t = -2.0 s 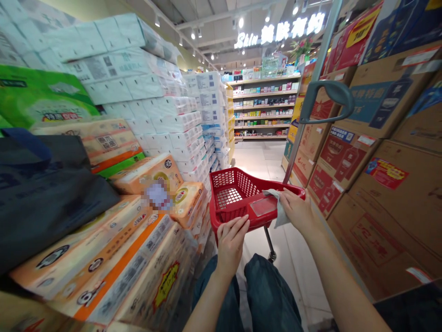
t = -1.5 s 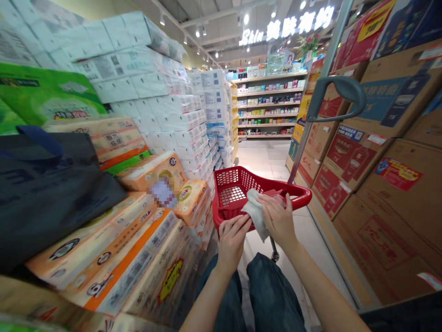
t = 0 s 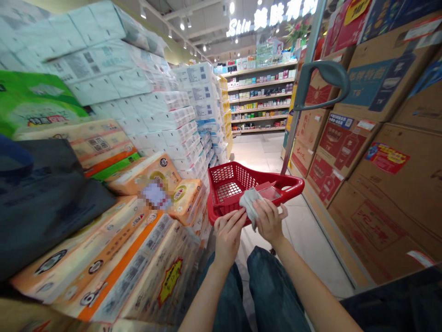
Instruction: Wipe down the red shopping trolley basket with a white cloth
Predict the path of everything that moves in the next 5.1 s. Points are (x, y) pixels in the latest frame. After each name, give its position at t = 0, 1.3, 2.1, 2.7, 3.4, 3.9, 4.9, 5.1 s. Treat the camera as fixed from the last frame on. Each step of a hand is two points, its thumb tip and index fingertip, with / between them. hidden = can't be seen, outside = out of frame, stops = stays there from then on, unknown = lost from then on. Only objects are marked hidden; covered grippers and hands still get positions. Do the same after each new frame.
white cloth: (250, 203) (237, 197) (252, 203) (253, 198) (265, 197) (241, 196) (251, 206) (266, 198)
right hand: (258, 216)/(253, 203) (243, 205)/(236, 198) (259, 198)/(252, 193) (263, 202)/(256, 197) (275, 208)/(270, 198) (250, 209)/(242, 198) (251, 197)/(245, 192) (269, 189)/(264, 187)

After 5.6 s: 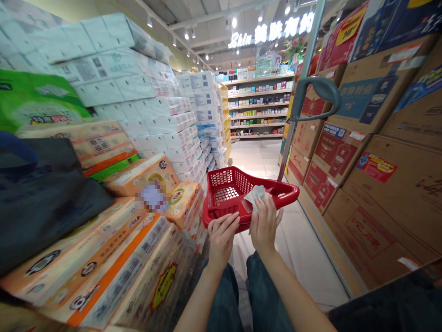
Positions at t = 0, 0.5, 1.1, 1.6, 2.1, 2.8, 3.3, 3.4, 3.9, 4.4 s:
white cloth: (256, 196) (278, 195) (260, 201) (232, 203) (267, 197) (256, 193) (272, 197) (261, 196) (270, 203) (255, 201)
right hand: (255, 214)/(254, 202) (282, 206)/(279, 196) (268, 215)/(264, 204) (237, 212)/(230, 206) (269, 194)/(262, 190) (258, 200)/(253, 195) (281, 203)/(273, 197) (271, 208)/(262, 201) (276, 212)/(270, 201) (263, 211)/(258, 203)

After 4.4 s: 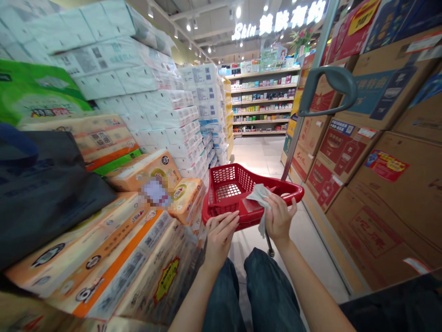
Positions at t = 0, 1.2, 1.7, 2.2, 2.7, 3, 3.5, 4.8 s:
white cloth: (260, 197) (258, 198) (245, 201) (243, 200) (243, 201) (277, 191) (273, 202) (283, 200)
left hand: (235, 225)/(242, 216) (237, 225)/(244, 216) (237, 225)/(243, 217) (239, 224)/(245, 217) (242, 223)/(248, 216) (237, 222)/(244, 215) (242, 213)/(242, 199) (255, 212)/(253, 196)
right hand: (268, 208)/(263, 200) (261, 196)/(254, 192) (256, 208)/(249, 202) (248, 216)/(241, 207) (252, 216)/(244, 206) (287, 198)/(278, 192) (276, 195)/(273, 192) (285, 193)/(276, 193)

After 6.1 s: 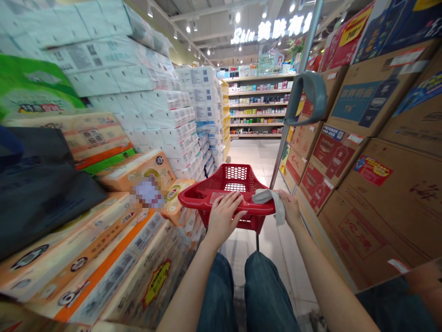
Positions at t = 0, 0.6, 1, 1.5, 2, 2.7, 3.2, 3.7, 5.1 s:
red shopping trolley: (233, 194) (232, 192) (231, 194) (230, 194) (229, 197) (230, 197) (228, 202) (230, 200) (229, 196)
white cloth: (272, 201) (249, 204) (263, 201) (238, 193) (263, 205) (267, 223) (265, 216) (246, 207) (241, 198)
left hand: (245, 211)/(245, 197) (241, 211)/(242, 196) (237, 213)/(238, 198) (234, 212)/(238, 197) (234, 220)/(235, 203) (236, 219)/(239, 204) (234, 228)/(235, 210) (239, 223)/(241, 206) (236, 215)/(239, 200)
right hand: (281, 191)/(270, 194) (255, 208)/(250, 201) (275, 195)/(264, 197) (238, 210)/(234, 197) (274, 201)/(262, 202) (238, 208)/(237, 202) (277, 209)/(264, 212) (248, 218)/(244, 208) (240, 213)/(238, 201)

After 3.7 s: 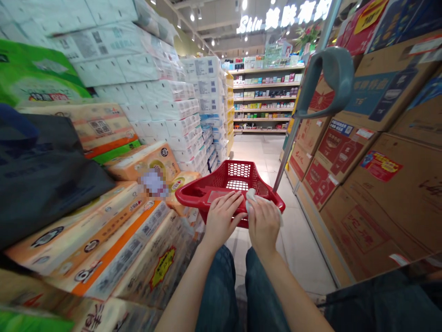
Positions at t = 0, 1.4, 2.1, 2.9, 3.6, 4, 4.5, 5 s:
white cloth: (251, 197) (246, 189) (259, 196) (272, 197) (248, 189) (262, 191) (247, 189) (266, 190)
left hand: (244, 212)/(246, 196) (241, 205)/(244, 190) (240, 208)/(241, 192) (241, 206)/(242, 191) (238, 203)/(239, 188) (238, 202)/(238, 187) (239, 200)/(240, 186) (242, 198)/(243, 185)
right hand: (253, 208)/(249, 199) (245, 203)/(243, 191) (263, 206)/(257, 199) (279, 190)/(268, 190) (251, 201)/(247, 193) (275, 186)/(263, 187) (247, 200)/(244, 191) (276, 183)/(266, 185)

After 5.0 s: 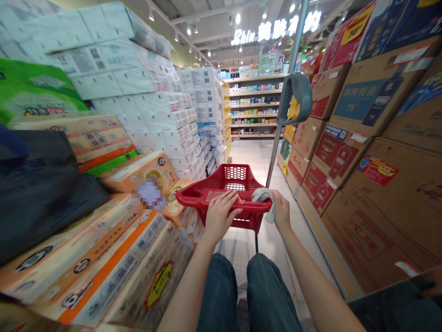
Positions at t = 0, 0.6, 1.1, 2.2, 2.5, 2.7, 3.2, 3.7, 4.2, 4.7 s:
red shopping trolley: (231, 192) (231, 193) (231, 194) (228, 199) (228, 200) (228, 204) (230, 201) (230, 204) (234, 201) (236, 202)
white cloth: (264, 199) (262, 203) (258, 202) (242, 206) (246, 209) (270, 220) (252, 219) (271, 218) (261, 212) (278, 216)
left hand: (241, 209)/(241, 195) (241, 212)/(241, 197) (240, 214)/(240, 199) (238, 221)/(240, 204) (239, 224)/(240, 207) (239, 229)/(240, 211) (242, 225)/(243, 207) (246, 229)/(246, 211) (248, 227)/(248, 209) (252, 230)/(251, 211)
right hand: (274, 192)/(264, 194) (266, 204)/(259, 201) (260, 206)/(254, 203) (248, 213)/(243, 208) (250, 218)/(245, 210) (276, 213)/(267, 216) (256, 216)/(251, 212) (277, 217)/(270, 216) (264, 220)/(259, 214) (289, 217)/(280, 216)

